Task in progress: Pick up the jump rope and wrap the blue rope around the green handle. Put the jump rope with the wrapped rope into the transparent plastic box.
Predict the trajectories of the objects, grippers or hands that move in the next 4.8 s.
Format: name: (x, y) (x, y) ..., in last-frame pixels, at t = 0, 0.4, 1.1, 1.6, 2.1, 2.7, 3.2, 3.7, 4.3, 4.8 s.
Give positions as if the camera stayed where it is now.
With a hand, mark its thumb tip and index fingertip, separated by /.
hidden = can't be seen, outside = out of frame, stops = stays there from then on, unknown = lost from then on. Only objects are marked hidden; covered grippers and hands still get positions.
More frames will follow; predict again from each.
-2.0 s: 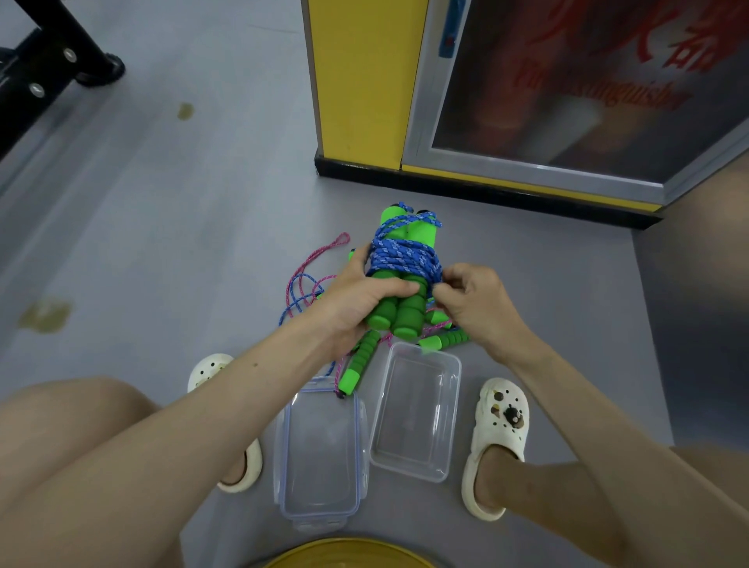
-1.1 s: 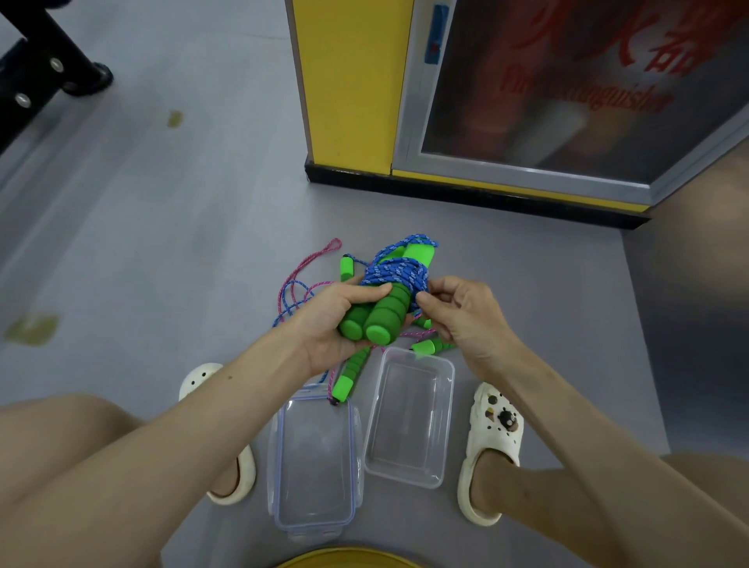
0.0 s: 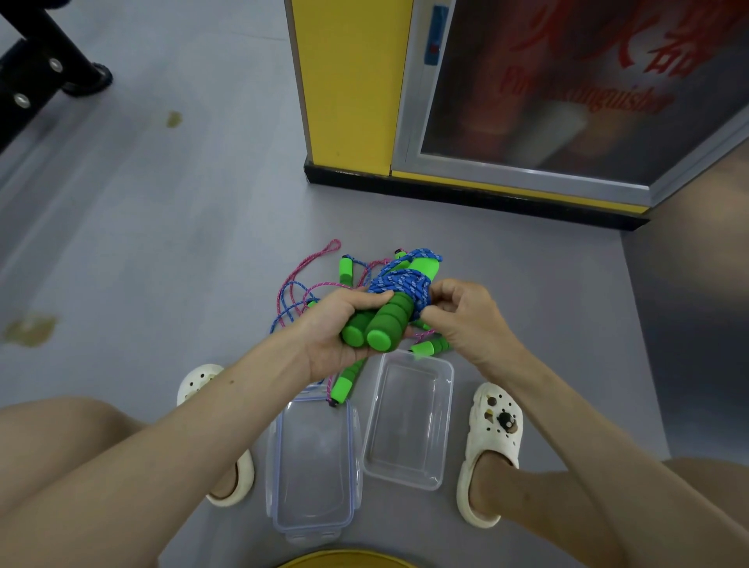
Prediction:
blue jump rope with green handles: (397, 295) (395, 290) (389, 297) (388, 293) (392, 277) (401, 293) (412, 363) (414, 403) (420, 408) (423, 398)
left hand: (398, 301)/(410, 307) (397, 293)/(409, 301) (399, 307)/(407, 311) (395, 305)/(397, 283) (406, 293)/(386, 257) (430, 329)/(421, 299) (427, 391)/(424, 378) (421, 424)/(408, 407) (425, 422)/(410, 415) (337, 381)/(322, 374)
right hand: (418, 315)/(416, 313) (426, 301)/(438, 272) (432, 324)/(417, 322) (420, 311)/(419, 302) (416, 288)/(427, 289) (433, 347)/(447, 334) (474, 405)/(466, 408) (439, 423)/(441, 420) (435, 425)/(443, 414) (414, 406)/(412, 393)

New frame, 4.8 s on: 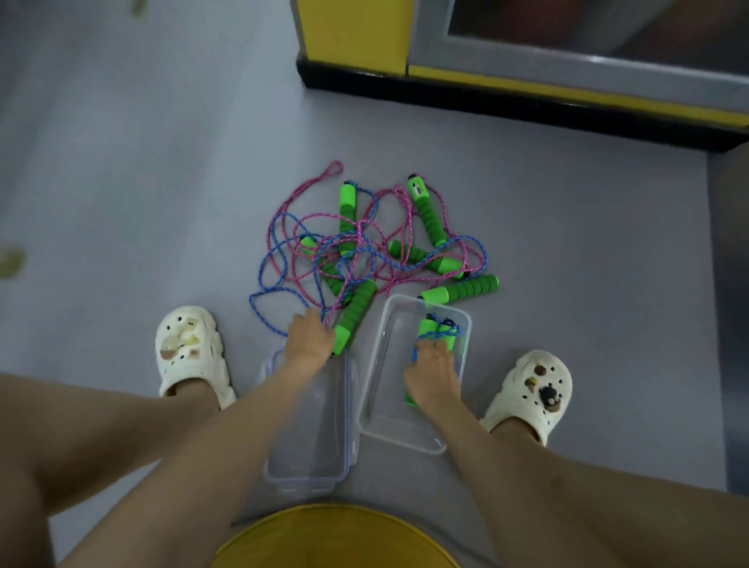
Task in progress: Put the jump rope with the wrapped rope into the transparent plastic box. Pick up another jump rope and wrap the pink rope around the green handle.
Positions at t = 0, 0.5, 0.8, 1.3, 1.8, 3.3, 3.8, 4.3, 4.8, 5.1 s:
pink jump rope with green handles: (353, 315) (352, 309) (350, 300) (310, 295) (321, 262) (234, 72) (267, 192) (274, 180) (284, 108) (274, 146)
left hand: (331, 330)/(315, 320) (344, 345)/(321, 328) (346, 317)/(329, 310) (389, 198)/(376, 212) (433, 173)/(406, 204) (228, 7)/outside (286, 229)/(341, 201) (287, 110)/(482, 75) (314, 147)/(340, 62) (293, 196)/(319, 89)
right hand: (419, 363)/(418, 346) (403, 355)/(391, 346) (405, 347)/(393, 333) (390, 280)/(405, 188) (392, 220)/(364, 127) (300, 256)/(296, 268) (335, 165)/(319, 172) (324, 172)/(322, 118) (324, 234)/(315, 245) (343, 165)/(329, 171)

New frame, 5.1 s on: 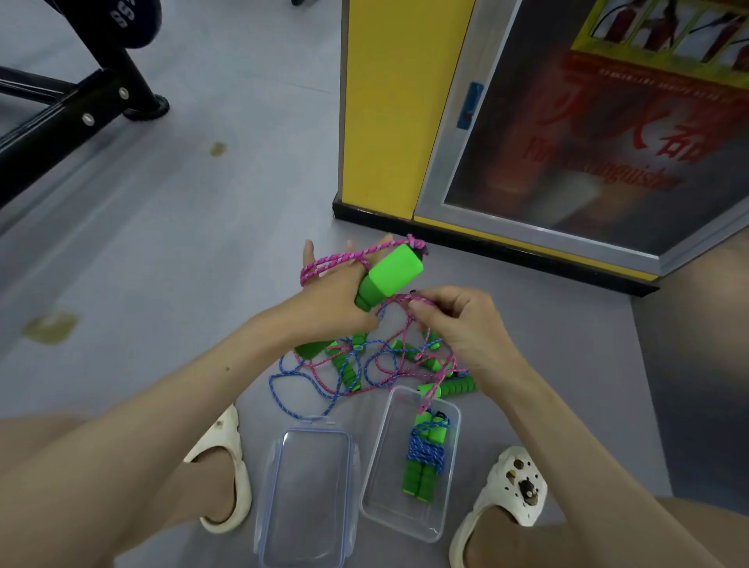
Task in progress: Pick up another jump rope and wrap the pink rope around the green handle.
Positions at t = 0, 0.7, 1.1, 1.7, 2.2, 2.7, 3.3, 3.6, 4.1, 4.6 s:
pink jump rope with green handles: (370, 287) (385, 298) (378, 280) (379, 319) (386, 287) (375, 278) (361, 309) (382, 298) (370, 262) (360, 296)
left hand: (378, 315)/(392, 257) (419, 302)/(469, 265) (405, 304)/(400, 273) (401, 341)/(407, 340) (417, 292)/(466, 265) (394, 305)/(400, 260) (392, 329)/(421, 363) (414, 293)/(473, 294) (402, 274)/(424, 232) (364, 329)/(370, 287)
right hand: (409, 302)/(402, 305) (386, 339)/(379, 335) (377, 333)/(375, 346) (420, 285)/(413, 283) (397, 320)/(387, 317) (393, 325)/(390, 330) (403, 304)/(403, 312) (401, 316)/(391, 304) (379, 326)/(369, 341) (389, 321)/(390, 319)

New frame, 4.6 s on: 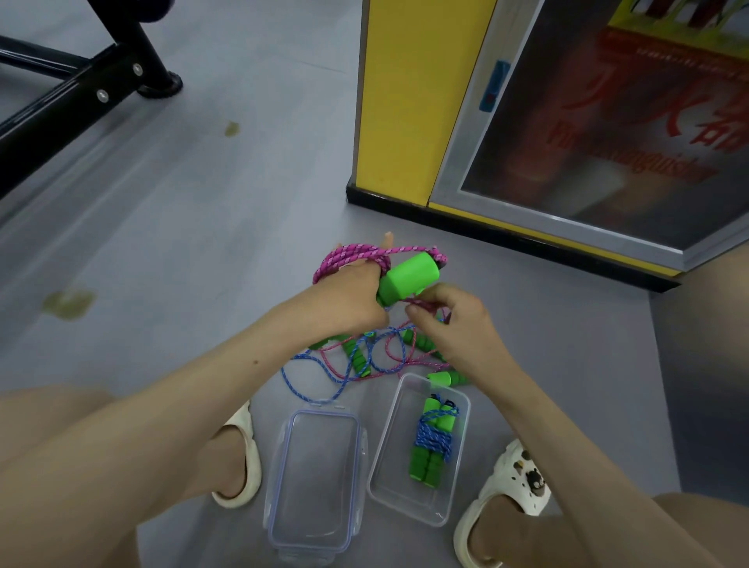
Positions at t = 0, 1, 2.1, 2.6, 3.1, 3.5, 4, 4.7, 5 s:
pink jump rope with green handles: (377, 281) (393, 246) (387, 262) (407, 259) (389, 272) (388, 284) (375, 243) (386, 275) (381, 292)
left hand: (380, 314)/(387, 272) (425, 259)/(444, 215) (419, 259)/(471, 266) (425, 292)/(435, 230) (388, 291)/(378, 279) (408, 311)/(422, 351) (399, 236)/(441, 221) (389, 310)/(385, 284) (398, 318)/(389, 332)
right hand: (407, 307)/(407, 305) (388, 321)/(390, 324) (420, 290)/(403, 291) (411, 307)/(408, 309) (431, 282)/(430, 282) (436, 276)/(431, 267) (409, 316)/(400, 313) (425, 283)/(424, 289) (425, 278)/(424, 276)

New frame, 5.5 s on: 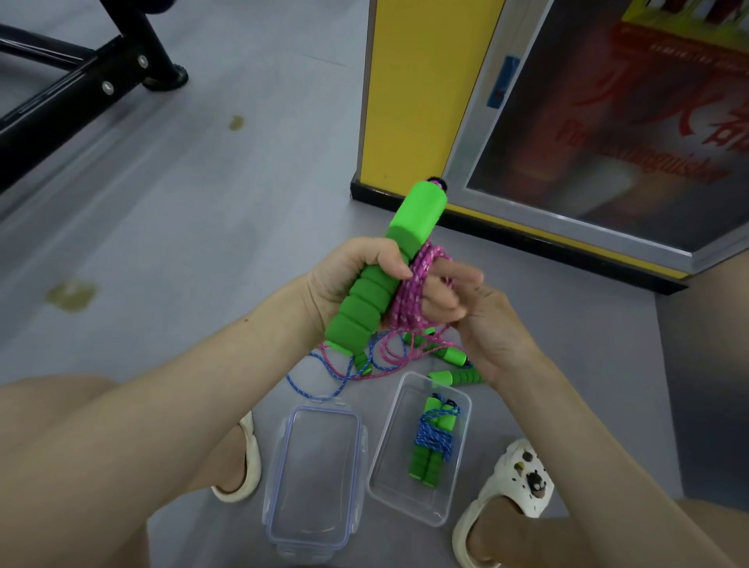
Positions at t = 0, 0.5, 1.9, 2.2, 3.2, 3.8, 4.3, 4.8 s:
pink jump rope with green handles: (396, 272) (395, 255) (403, 279) (402, 258) (380, 260) (393, 261) (361, 224) (379, 263)
left hand: (422, 280)/(476, 290) (426, 287)/(423, 258) (423, 304)/(473, 312) (426, 273)/(490, 238) (399, 285)/(404, 289) (419, 259)/(465, 268) (395, 242)/(387, 217) (377, 291)/(374, 280)
right hand: (438, 273)/(420, 290) (404, 308)/(400, 325) (444, 264)/(434, 281) (418, 301)/(403, 307) (445, 260)/(442, 264) (428, 293)/(412, 292) (406, 303)/(401, 318) (451, 269)/(440, 274)

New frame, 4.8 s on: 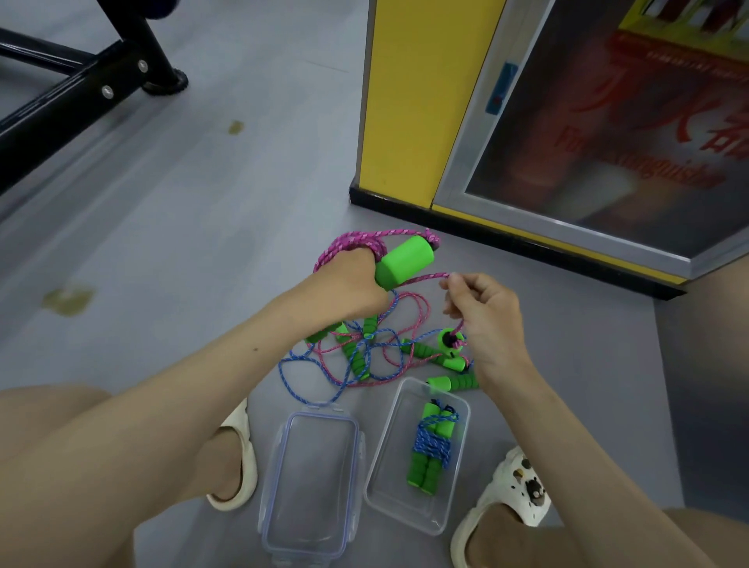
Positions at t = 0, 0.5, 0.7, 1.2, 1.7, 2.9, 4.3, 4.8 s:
pink jump rope with green handles: (377, 269) (404, 290) (401, 280) (415, 272) (392, 269) (399, 272) (410, 294) (380, 329)
left hand: (375, 298)/(372, 286) (418, 310)/(465, 319) (419, 279)/(475, 278) (441, 311)/(440, 279) (409, 282)/(397, 251) (401, 276)/(418, 259) (371, 310)/(383, 296) (349, 272)/(332, 269)
right hand: (450, 276)/(439, 281) (435, 281)/(420, 297) (422, 299)/(407, 296) (397, 318)/(403, 304) (395, 327)/(399, 303) (447, 271)/(439, 282) (417, 297)/(422, 286) (457, 275)/(469, 283)

